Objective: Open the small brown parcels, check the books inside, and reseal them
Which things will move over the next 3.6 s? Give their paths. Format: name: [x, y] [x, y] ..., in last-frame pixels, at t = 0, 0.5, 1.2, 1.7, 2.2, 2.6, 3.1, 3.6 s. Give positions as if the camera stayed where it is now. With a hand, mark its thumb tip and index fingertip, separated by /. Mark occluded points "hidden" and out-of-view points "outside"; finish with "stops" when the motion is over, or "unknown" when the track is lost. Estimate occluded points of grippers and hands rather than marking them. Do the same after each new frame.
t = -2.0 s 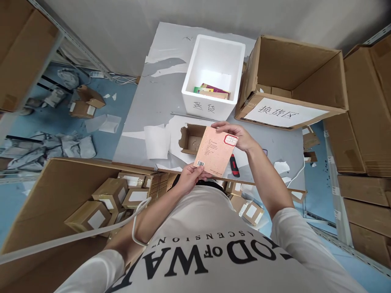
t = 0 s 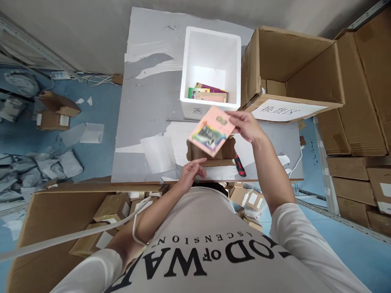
pink book: [213, 131] [222, 93] [214, 98] stops
white foam wrapping sheet: [159, 154] [159, 154] [162, 148] [167, 149] [185, 158] [189, 165] [181, 158] [181, 159]
left hand: [199, 165]/[206, 165] [180, 168]/[182, 169] [167, 164]/[162, 155] [165, 164]/[165, 160] [192, 165]/[190, 159] [195, 175]/[190, 164] [191, 165]/[187, 161] [194, 159]/[186, 155]
right hand: [229, 117]/[224, 111] [223, 92]/[223, 89] [254, 152]/[255, 146] [228, 164]/[228, 157] unknown

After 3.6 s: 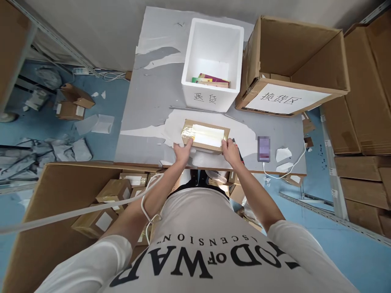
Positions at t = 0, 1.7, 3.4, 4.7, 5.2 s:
small brown cardboard parcel: [205, 136] [206, 132] [209, 136] [265, 216] [244, 216]
white foam wrapping sheet: [178, 138] [184, 137] [185, 137] [249, 195] [250, 195]
red and black utility knife: [238, 151] [240, 126] [241, 151] stops
left hand: [191, 139]/[183, 137] [195, 133]/[188, 133] [197, 134]/[190, 132] [249, 211]/[249, 197] unknown
right hand: [223, 140]/[224, 146] [238, 136]/[239, 126] [241, 151]/[242, 148] unknown

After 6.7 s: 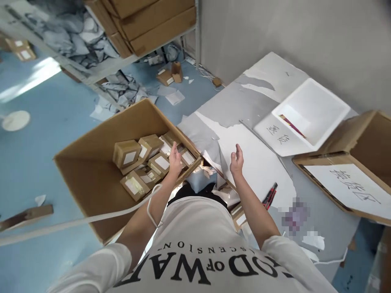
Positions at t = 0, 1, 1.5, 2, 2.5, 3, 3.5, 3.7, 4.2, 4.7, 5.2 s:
small brown taped parcel with white labels: hidden [126, 146] [140, 148] [146, 144] [111, 134] [142, 152] [221, 161] [250, 171] [261, 169] [257, 170] [259, 173]
left hand: [178, 154]/[176, 142] [118, 173]/[117, 172] unknown
right hand: [234, 153]/[237, 145] [153, 143]/[155, 137] [145, 148]/[148, 139] [157, 141]/[158, 138] [138, 126]/[138, 122] unknown

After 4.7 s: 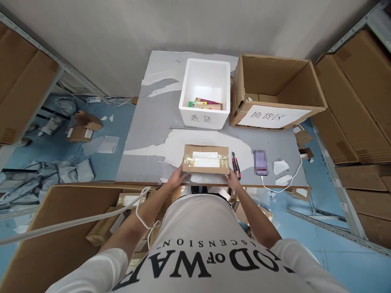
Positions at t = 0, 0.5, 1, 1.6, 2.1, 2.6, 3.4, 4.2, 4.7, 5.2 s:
left hand: [189, 175]/[189, 167] [187, 162]/[187, 168] [182, 161]/[185, 164] [187, 169]/[187, 166] [187, 158]/[185, 165] [187, 173]/[186, 167] [184, 164]/[188, 164] [187, 168]/[185, 159] [183, 162]/[186, 159] [194, 170]/[186, 159]
right hand: [221, 175]/[223, 164] [224, 166]/[226, 170] [229, 164]/[225, 167] [223, 172]/[225, 170] [224, 160]/[227, 164] [223, 174]/[225, 165] [227, 164]/[225, 165] [225, 168]/[223, 161] [230, 161]/[226, 157] [228, 170]/[230, 159]

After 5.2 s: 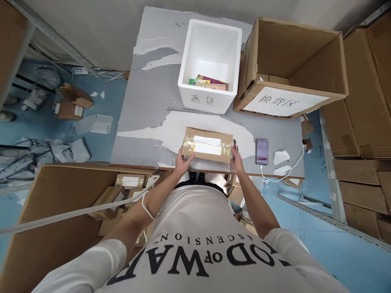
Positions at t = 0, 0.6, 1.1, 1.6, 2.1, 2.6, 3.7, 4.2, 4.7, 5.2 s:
red and black utility knife: [235, 148] [203, 139] [198, 142] [220, 146] [247, 156] [239, 156] [242, 164] [249, 170] [234, 160] [228, 120]
left hand: [193, 156]/[185, 145] [192, 149]/[188, 147] [197, 148]/[185, 140] [191, 144]/[186, 140] [192, 144]/[187, 141] [193, 142]/[183, 131] [205, 159]/[197, 134] [204, 154]/[196, 131] [187, 131]/[188, 126] [191, 165]/[190, 161]
right hand: [228, 158]/[231, 147] [213, 143]/[208, 133] [210, 145]/[194, 139] [225, 149]/[217, 146] [262, 159]/[245, 152] [239, 159]/[242, 149] [243, 172]/[240, 159] [248, 173]/[250, 164] [234, 160]/[233, 158] [226, 119]/[228, 122]

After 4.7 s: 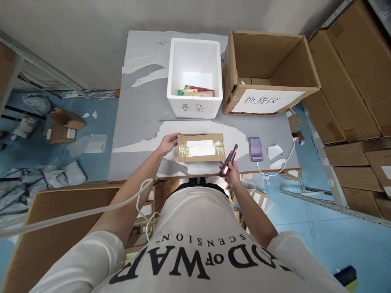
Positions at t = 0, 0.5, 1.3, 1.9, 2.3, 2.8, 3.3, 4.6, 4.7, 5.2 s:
red and black utility knife: [229, 160] [218, 124] [224, 169] [231, 145] [223, 137] [228, 153] [229, 154] [231, 169] [239, 160] [229, 152]
left hand: [181, 138]/[181, 134] [189, 171]/[188, 167] [185, 131]/[185, 123] [181, 143]/[180, 138] [177, 160]/[175, 153] [196, 163]/[192, 133] unknown
right hand: [229, 160]/[229, 159] [217, 123]/[219, 125] [225, 170]/[224, 166] [230, 145]/[230, 146] [221, 136]/[221, 137] [228, 154]/[230, 145] [228, 156]/[230, 146] [233, 173]/[230, 161] [239, 167]/[240, 155] [231, 162]/[232, 151]

